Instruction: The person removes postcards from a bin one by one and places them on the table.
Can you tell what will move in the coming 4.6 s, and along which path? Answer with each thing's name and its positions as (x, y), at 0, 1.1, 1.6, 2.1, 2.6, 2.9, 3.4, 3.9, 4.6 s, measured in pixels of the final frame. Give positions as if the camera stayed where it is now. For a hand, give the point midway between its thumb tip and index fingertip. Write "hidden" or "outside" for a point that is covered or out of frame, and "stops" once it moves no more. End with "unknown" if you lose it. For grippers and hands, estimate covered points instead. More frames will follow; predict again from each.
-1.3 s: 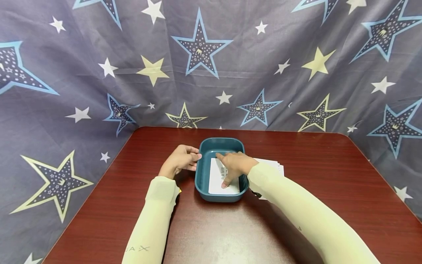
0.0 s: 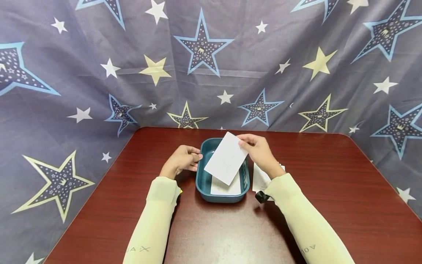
white postcard: (227, 158) (269, 155) (273, 166) (269, 170) (270, 174) (267, 177) stops
white postcard with red writing: (226, 186) (226, 186) (226, 186) (226, 186) (226, 186) (226, 186) (226, 186) (226, 186) (226, 175)
right hand: (231, 140) (269, 134) (268, 145) (264, 154) (261, 157) (253, 149) (231, 148) (214, 154) (218, 170)

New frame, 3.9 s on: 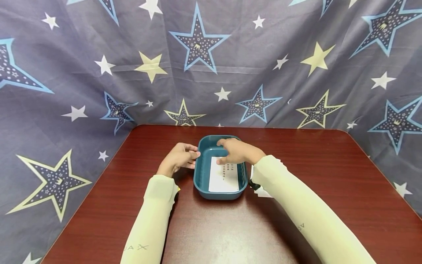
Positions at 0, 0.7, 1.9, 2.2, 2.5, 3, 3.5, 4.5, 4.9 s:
white postcard with red writing: (224, 175) (223, 174) (223, 174) (222, 172) (222, 171) (220, 166) (231, 150) (266, 158) (273, 166)
right hand: (211, 152) (216, 168) (214, 168) (215, 165) (217, 157) (219, 143) (236, 133) (265, 138) (268, 146)

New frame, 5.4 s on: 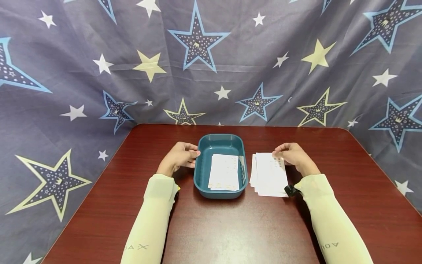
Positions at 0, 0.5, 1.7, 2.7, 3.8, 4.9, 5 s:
white postcard with red writing: (271, 170) (269, 172) hidden hidden hidden (271, 180) (271, 180)
white postcard with tan pattern: (224, 172) (224, 172) (224, 172) (223, 172) (220, 166) (263, 158) (265, 160)
right hand: (268, 153) (270, 154) (213, 151) (214, 165) (215, 146) (259, 140) (261, 143)

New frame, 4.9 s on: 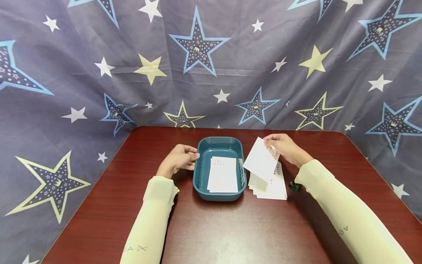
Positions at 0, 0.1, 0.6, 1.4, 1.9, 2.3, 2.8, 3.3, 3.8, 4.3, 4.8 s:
white postcard with tan pattern: (262, 160) (264, 162) (261, 170) (260, 175) stops
right hand: (257, 142) (260, 146) (258, 160) (247, 149) (226, 145) (217, 150) (212, 160) (214, 168) (214, 168) (213, 166) (212, 152)

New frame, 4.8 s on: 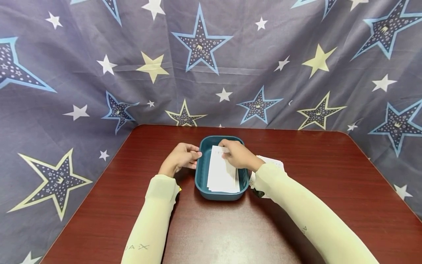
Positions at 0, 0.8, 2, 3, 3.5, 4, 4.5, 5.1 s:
white postcard with short red text: (222, 167) (233, 149) (266, 174) (263, 174) stops
right hand: (214, 151) (231, 131) (263, 159) (236, 144) (215, 149) (213, 163) (217, 167) (216, 165)

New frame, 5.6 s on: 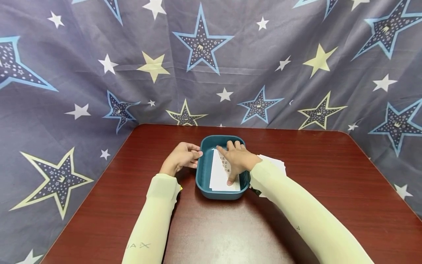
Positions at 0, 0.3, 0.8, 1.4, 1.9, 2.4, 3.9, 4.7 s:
white postcard with rows of red text: (226, 169) (223, 165) (233, 147) (268, 148) (272, 163) (268, 169) hidden hidden
right hand: (216, 164) (217, 155) (238, 131) (271, 132) (272, 146) (262, 156) (214, 165) (215, 167)

